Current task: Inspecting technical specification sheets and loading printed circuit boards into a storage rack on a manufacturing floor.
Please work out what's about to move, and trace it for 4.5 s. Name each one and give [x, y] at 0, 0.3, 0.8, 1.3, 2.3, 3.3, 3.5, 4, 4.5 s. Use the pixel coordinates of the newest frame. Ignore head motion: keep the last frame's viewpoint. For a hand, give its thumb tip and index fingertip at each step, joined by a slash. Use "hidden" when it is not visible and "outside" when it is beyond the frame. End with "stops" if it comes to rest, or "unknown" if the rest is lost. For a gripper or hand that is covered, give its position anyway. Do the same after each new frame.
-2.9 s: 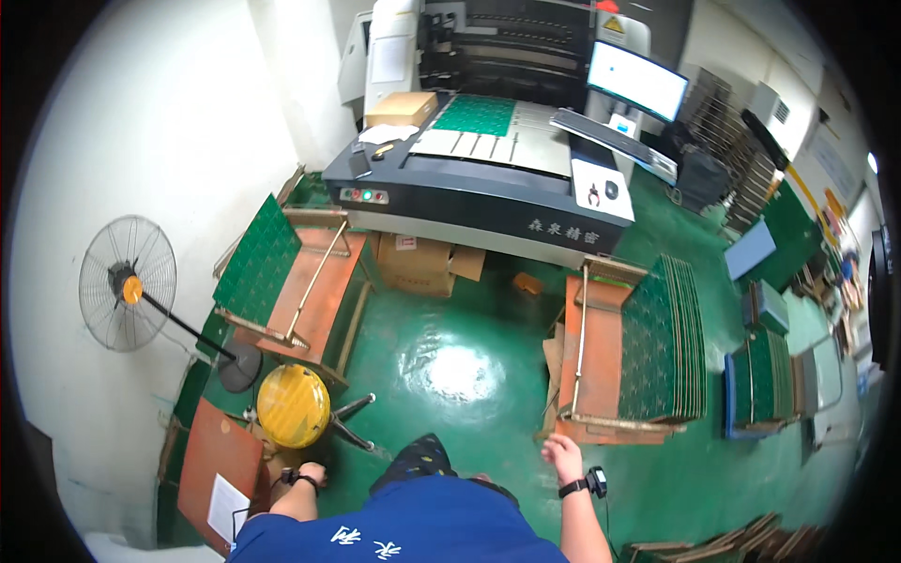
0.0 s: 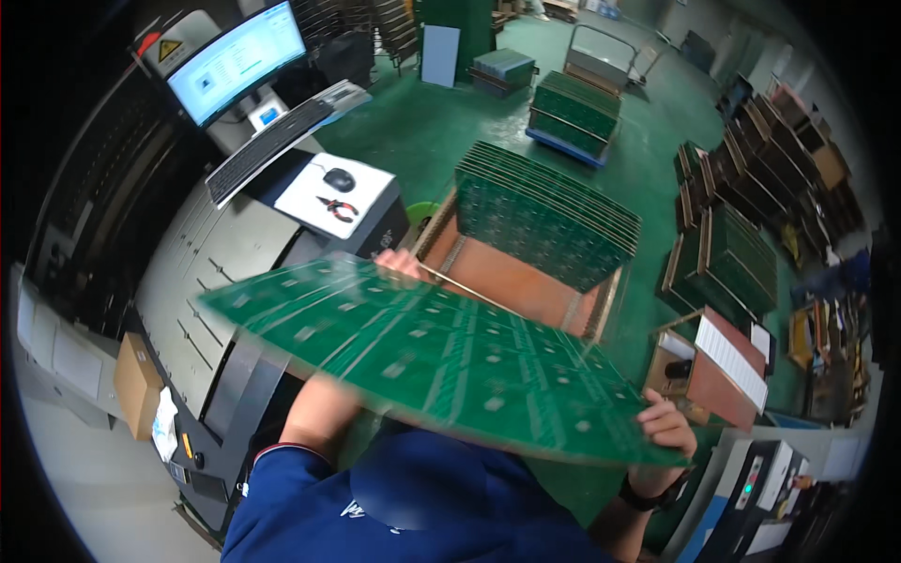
large green circuit board: [450, 359] [557, 319] [525, 241] [495, 130] [362, 112] [392, 227] [440, 277] [552, 267] [548, 269]
left hand: [359, 269]/[374, 267] [399, 197]/[427, 188] [407, 122]/[423, 130] [339, 187]/[325, 178] [229, 187]/[238, 179] [324, 188]/[372, 136] [421, 192]/[471, 167] [470, 129]/[482, 136] [472, 118]/[481, 139]
right hand: [656, 443]/[646, 430] [710, 413]/[703, 399] [674, 282]/[669, 281] [645, 197]/[612, 187] [521, 112]/[484, 127] [624, 333]/[629, 319] [711, 314]/[707, 304] [728, 306]/[722, 300] [696, 246]/[686, 247]

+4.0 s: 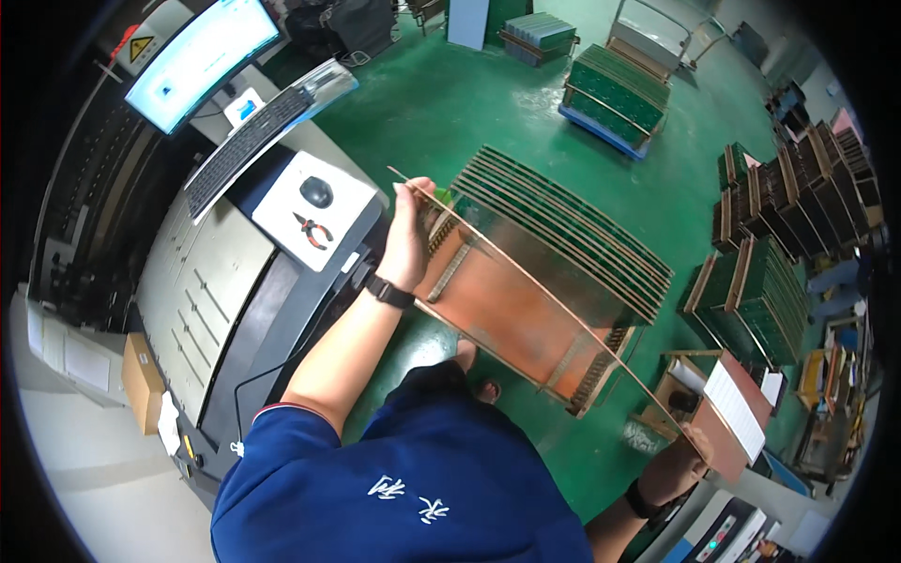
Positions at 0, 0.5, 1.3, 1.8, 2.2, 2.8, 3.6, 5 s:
large green circuit board: [549, 298] [549, 274] [542, 272] [535, 252] stops
large green circuit board: outside outside outside outside outside outside outside [150, 352]
left hand: [394, 186]/[429, 181] [433, 145]/[451, 166] [428, 172]/[428, 169] [402, 355]/[389, 339] [365, 487]/[356, 488] outside outside [134, 424]/[143, 411]
right hand: [692, 452]/[691, 439] [692, 356]/[683, 346] [699, 314]/[692, 307] [566, 220]/[587, 182] [557, 260]/[563, 217] [437, 424]/[421, 407] [412, 409]/[406, 400] [418, 311]/[417, 302]

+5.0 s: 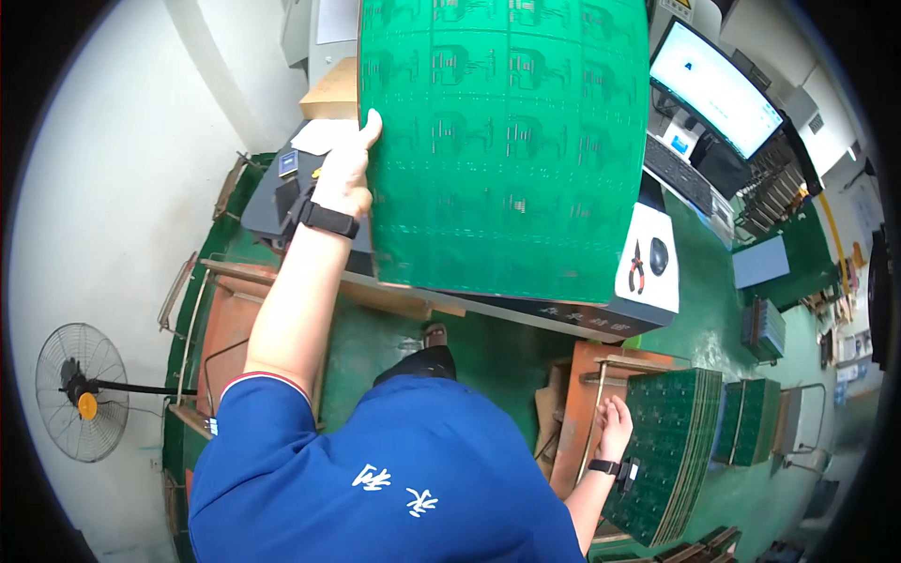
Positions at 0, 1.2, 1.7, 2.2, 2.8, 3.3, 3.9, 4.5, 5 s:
large green circuit board: [503, 127] [479, 112] [463, 104] [469, 105] [469, 105] [469, 105] [469, 105] hidden hidden
left hand: [379, 108]/[392, 117] [438, 142]/[437, 132] [440, 150]/[437, 145] [438, 150]/[436, 144] [438, 153]/[440, 143] [441, 166]/[430, 153] [497, 285]/[500, 260] outside [507, 548]/[511, 544]
right hand: [614, 407]/[615, 398] [527, 152]/[528, 155] [505, 170]/[511, 160] [527, 253]/[529, 237] [549, 291]/[553, 279] [534, 369]/[538, 364] [340, 552]/[338, 548] [330, 537]/[332, 532] [338, 533]/[338, 525]

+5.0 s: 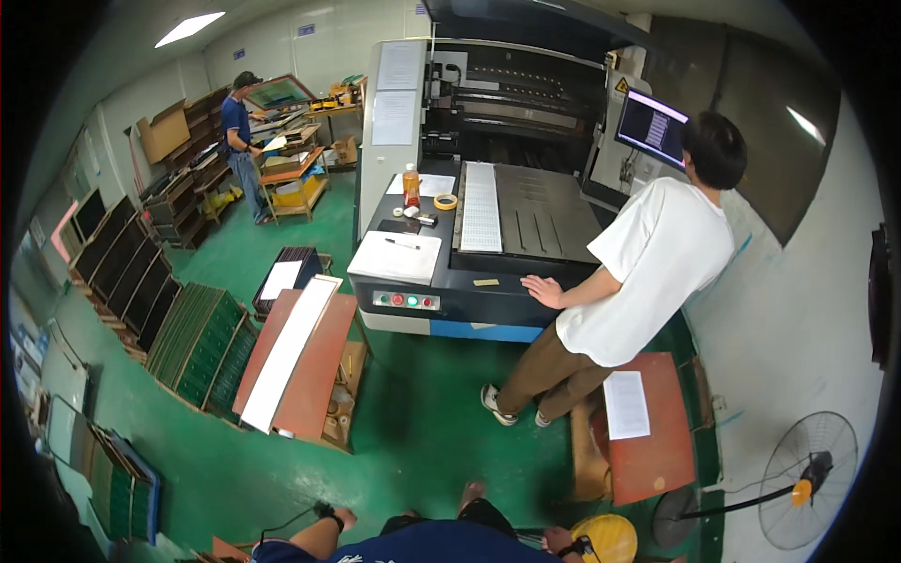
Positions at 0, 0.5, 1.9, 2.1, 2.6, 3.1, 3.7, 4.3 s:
left hand: [355, 525]/[351, 521] [384, 445]/[385, 452] [347, 283]/[344, 291] [346, 285]/[343, 294] [352, 282]/[349, 291] stops
right hand: [544, 532]/[545, 534] [562, 407]/[563, 407] [500, 292]/[504, 294] stops

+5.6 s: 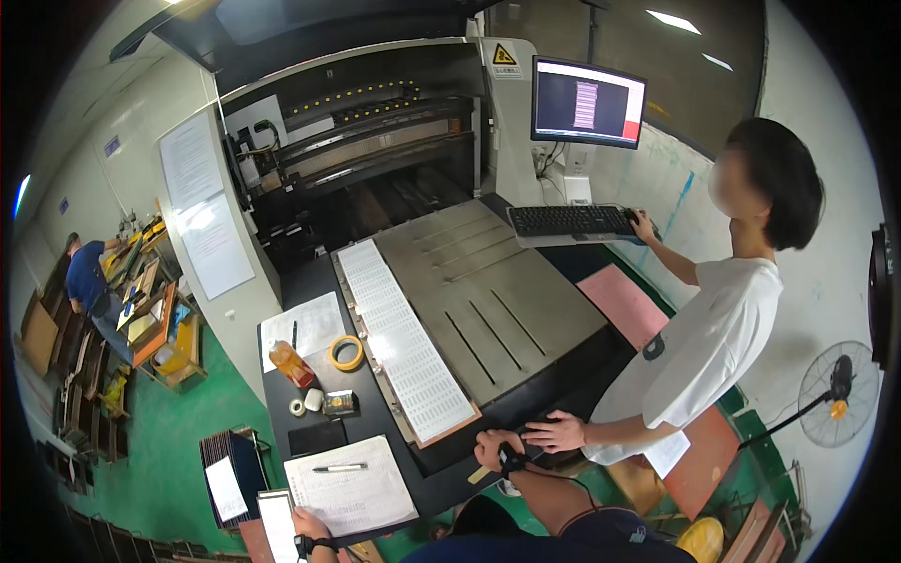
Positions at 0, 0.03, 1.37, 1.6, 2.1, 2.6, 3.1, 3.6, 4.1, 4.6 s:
left hand: [296, 507]/[299, 512] [295, 507]/[300, 512] [297, 506]/[299, 509] [297, 513]/[300, 516] [306, 508]/[311, 513] [296, 531]/[291, 528] [289, 545]/[299, 544] outside outside outside
right hand: [482, 444]/[486, 443] [482, 444]/[485, 443] [484, 444]/[488, 443] [478, 447]/[482, 446] [499, 427]/[498, 424] [477, 452]/[477, 446] [481, 442]/[486, 440] [509, 507]/[505, 498] [559, 543]/[555, 544] outside

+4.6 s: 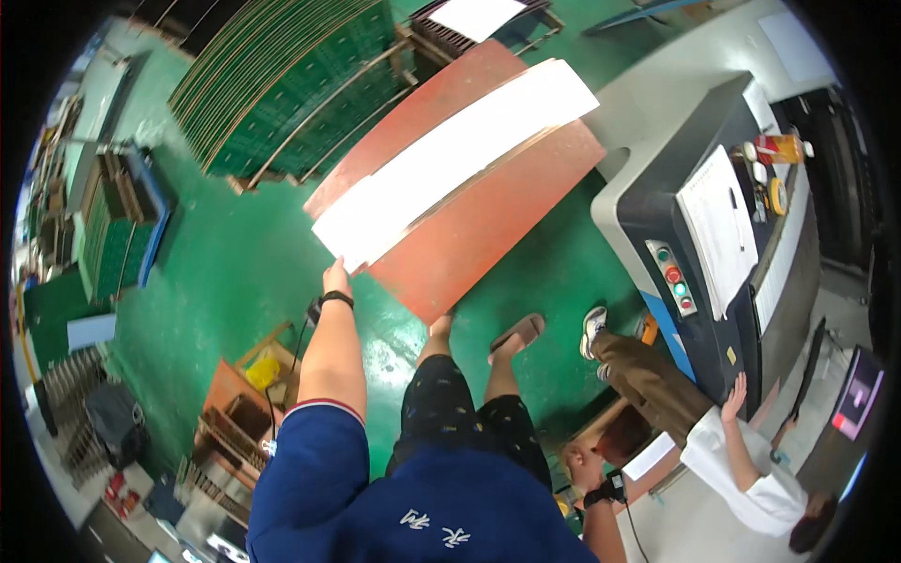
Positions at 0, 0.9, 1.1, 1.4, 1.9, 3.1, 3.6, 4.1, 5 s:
stack of long white printed panels: [450, 158] outside outside [568, 523] [656, 486] [658, 518] [679, 511] [680, 543] [627, 479]
left hand: [329, 256]/[333, 258] outside unknown
right hand: [570, 452]/[569, 443] [580, 441]/[582, 424] [586, 472]/[596, 453] [577, 514]/[617, 495] [591, 514]/[595, 510] [581, 545]/[586, 538] [601, 547]/[612, 545] [571, 560]/[577, 562] [613, 503]/[610, 503]

